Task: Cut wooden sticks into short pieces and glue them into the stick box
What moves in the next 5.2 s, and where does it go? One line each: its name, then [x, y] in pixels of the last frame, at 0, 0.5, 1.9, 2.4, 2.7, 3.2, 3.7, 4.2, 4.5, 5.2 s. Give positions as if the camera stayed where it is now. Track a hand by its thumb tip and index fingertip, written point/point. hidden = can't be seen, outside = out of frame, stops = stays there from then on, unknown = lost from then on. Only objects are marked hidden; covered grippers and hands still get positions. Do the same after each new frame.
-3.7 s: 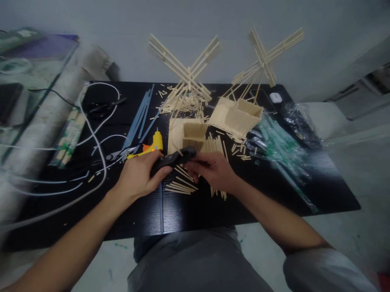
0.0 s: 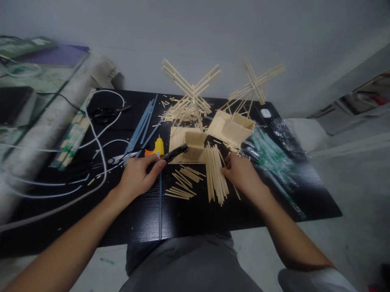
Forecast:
black cutting pliers: [171, 154] [168, 153] [179, 163] [180, 163] [179, 164] [178, 162] [178, 166] [178, 165] [177, 167] [177, 169]
long wooden stick: [230, 177] [213, 165] hidden hidden hidden hidden hidden hidden hidden hidden
left hand: [164, 161]/[156, 171] [161, 159]/[157, 168] [174, 169]/[171, 165] [174, 170]/[171, 164] [176, 172]/[171, 170] [174, 170]/[168, 169] [175, 173]/[171, 169] [173, 172]/[167, 174] [173, 173]/[168, 172] [173, 176]/[168, 174]
right hand: [227, 167]/[225, 161] [211, 166]/[209, 168] [189, 164]/[192, 165] [190, 163]/[191, 164] [189, 165]/[192, 166] [188, 164]/[192, 165] [191, 167]/[193, 175] [189, 165]/[192, 176] [190, 166]/[191, 175] [191, 168]/[190, 179]

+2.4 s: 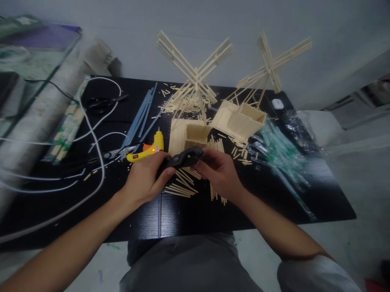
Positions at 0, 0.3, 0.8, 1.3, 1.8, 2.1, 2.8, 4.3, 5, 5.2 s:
left hand: [173, 167]/[171, 160] [175, 169]/[170, 166] [174, 167]/[167, 165] [174, 171]/[170, 165] [172, 169]/[166, 170] [173, 170]/[168, 168] [172, 174]/[168, 170] [170, 168]/[168, 165] [172, 171]/[169, 168] [172, 168]/[165, 174]
right hand: [190, 161]/[193, 161] [190, 163]/[193, 163] [188, 162]/[193, 162] [191, 165]/[194, 173] [190, 163]/[193, 174] [191, 164]/[192, 173] [192, 167]/[191, 178] [187, 166]/[192, 169] [190, 163]/[193, 178] [189, 164]/[188, 175]

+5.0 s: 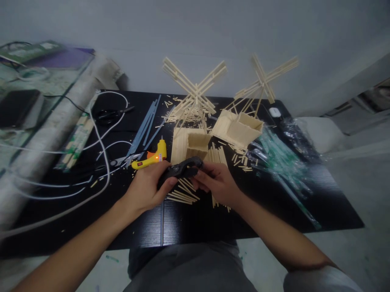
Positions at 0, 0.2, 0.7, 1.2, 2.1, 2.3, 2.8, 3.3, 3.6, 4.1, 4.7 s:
black cutting pliers: [180, 169] [180, 167] [171, 163] [156, 151] [114, 139] [117, 140] [156, 155] [165, 171] [159, 167] [147, 176] [162, 182]
long wooden stick: hidden hidden [199, 173] [179, 171] [154, 163] [155, 163] [174, 169] [177, 179] [177, 178] [173, 170] [170, 172]
left hand: [175, 177]/[172, 174] [175, 175]/[168, 181] [166, 155]/[172, 185] [164, 163]/[170, 172] [151, 150]/[149, 155] [152, 150]/[151, 155] [176, 164]/[172, 170] [168, 175]/[172, 172] [174, 173]/[173, 173] [145, 185]/[146, 174] [149, 189]/[149, 172]
right hand: [192, 170]/[195, 184] [191, 171]/[190, 181] [194, 166]/[187, 164] [205, 155]/[211, 157] [190, 181]/[187, 182] [193, 177]/[183, 175] [179, 183]/[180, 183] [177, 185]/[177, 184] [176, 186]/[174, 171] [176, 187]/[178, 172] [180, 184]/[177, 173]

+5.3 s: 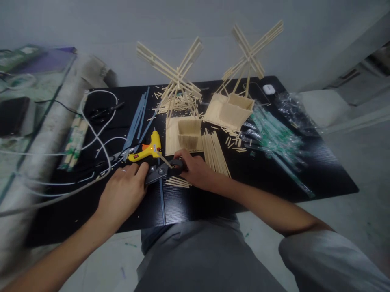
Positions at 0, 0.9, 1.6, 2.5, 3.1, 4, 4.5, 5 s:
black cutting pliers: [160, 171] [169, 149] [170, 155] [170, 159] [165, 156] [157, 144] [178, 165] [177, 167]
long wooden stick: [165, 161] [171, 134] [167, 135] [171, 143] [184, 135] [169, 162] hidden hidden
left hand: [140, 178]/[143, 174] [168, 155]/[158, 155] [166, 159]/[159, 159] [166, 162]/[160, 166] [163, 158]/[152, 162] [166, 154]/[161, 156] [167, 168]/[174, 163] [166, 169]/[174, 164]
right hand: [177, 170]/[173, 161] [188, 160]/[187, 162] [178, 161]/[179, 162] [179, 170]/[181, 147] [181, 169]/[178, 153] [178, 169]/[179, 161] [176, 170]/[175, 169] [176, 172]/[177, 172]

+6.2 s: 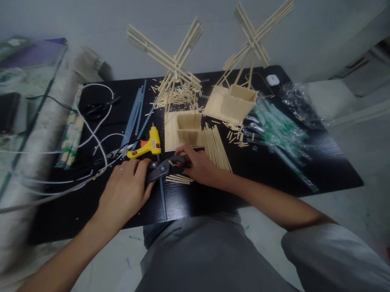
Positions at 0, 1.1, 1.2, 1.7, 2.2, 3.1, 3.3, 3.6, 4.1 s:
black cutting pliers: [161, 169] [156, 158] [152, 148] [160, 144] [169, 152] [169, 160] [169, 160] [169, 156] [169, 159]
long wooden stick: [171, 163] [162, 151] [159, 141] [165, 139] [176, 147] [172, 154] [173, 153] [176, 151] hidden
left hand: [150, 176]/[148, 162] [147, 162]/[145, 154] [151, 153]/[148, 151] [157, 149]/[154, 152] [166, 154]/[157, 158] [165, 165]/[164, 163] [164, 164]/[162, 165] [165, 160]/[159, 163] [168, 161]/[157, 165]
right hand: [176, 169]/[174, 157] [178, 166]/[181, 155] [182, 162]/[185, 155] [185, 164]/[185, 160] [178, 158]/[177, 155] [178, 171]/[182, 172] [177, 170]/[181, 171] [176, 170]/[181, 152] [179, 173]/[173, 153]

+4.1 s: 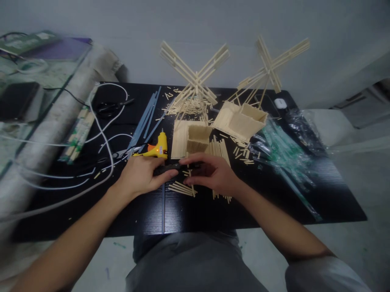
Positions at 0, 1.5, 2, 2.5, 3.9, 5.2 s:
black cutting pliers: [174, 167] [169, 150] [167, 147] [167, 144] [167, 145] [178, 158]
left hand: [175, 169]/[161, 171] [165, 154]/[159, 164] [163, 154]/[160, 159] [161, 151]/[160, 155] [162, 153]/[162, 149] [173, 166]/[172, 157]
right hand: [187, 184]/[183, 163] [196, 163]/[190, 163] [240, 157]/[241, 153] [215, 163]/[216, 161] [207, 170]/[202, 168] [187, 160]/[190, 161]

